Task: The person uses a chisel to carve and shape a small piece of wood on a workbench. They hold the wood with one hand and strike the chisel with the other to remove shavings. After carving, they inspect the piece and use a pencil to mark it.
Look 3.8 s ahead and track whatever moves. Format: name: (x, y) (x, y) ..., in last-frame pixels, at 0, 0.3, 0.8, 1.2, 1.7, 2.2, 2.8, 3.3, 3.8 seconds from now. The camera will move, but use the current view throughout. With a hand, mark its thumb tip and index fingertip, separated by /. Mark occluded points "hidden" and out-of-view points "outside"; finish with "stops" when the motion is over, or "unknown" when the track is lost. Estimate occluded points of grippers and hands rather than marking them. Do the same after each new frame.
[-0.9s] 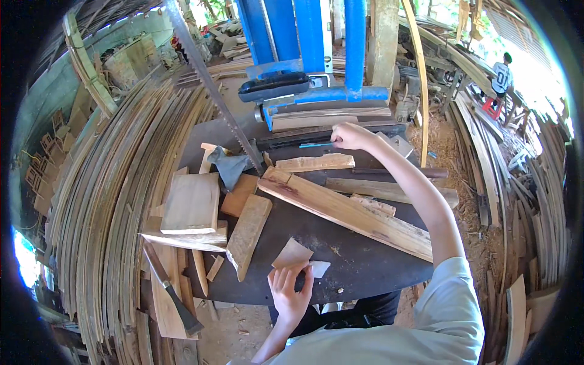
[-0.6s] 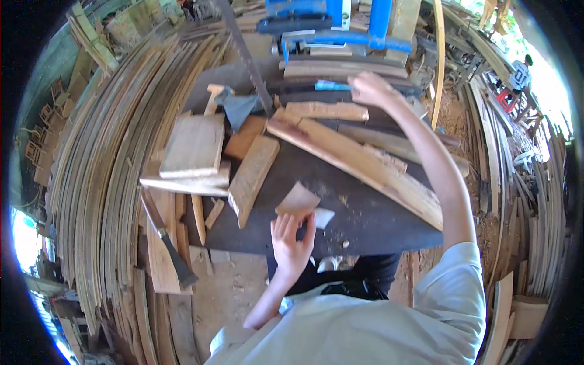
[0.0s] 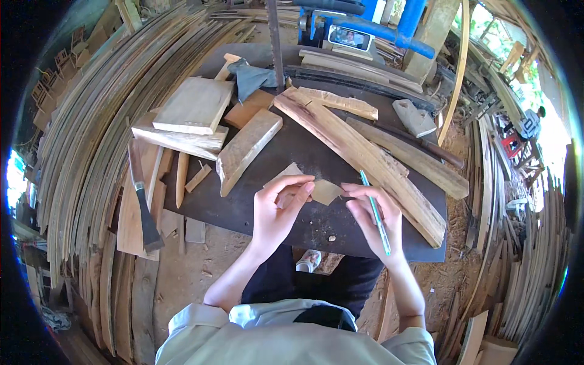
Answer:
turquoise pen: (375, 213) (383, 205) (377, 214) (371, 215) (359, 223) (376, 219) (385, 193) (373, 203) (375, 199)
small thin polygonal wood piece: (325, 192) (333, 183) (334, 181) (325, 188) (330, 202) (335, 216) (334, 219) (330, 217) (329, 216)
left hand: (310, 189)/(311, 179) (332, 187)/(331, 167) (323, 161)/(317, 160) (318, 164)/(319, 163) (336, 172)/(310, 123) (329, 229)/(330, 206) (330, 233)/(322, 205) (326, 228)/(318, 205) (325, 228)/(318, 205)
right hand: (353, 202)/(356, 193) (349, 196)/(367, 193) (348, 197)/(363, 199) (340, 200)/(359, 201) (327, 212)/(345, 214) (349, 216)/(354, 208) (354, 193)/(345, 186) (327, 202)/(339, 205) (331, 193)/(352, 204)

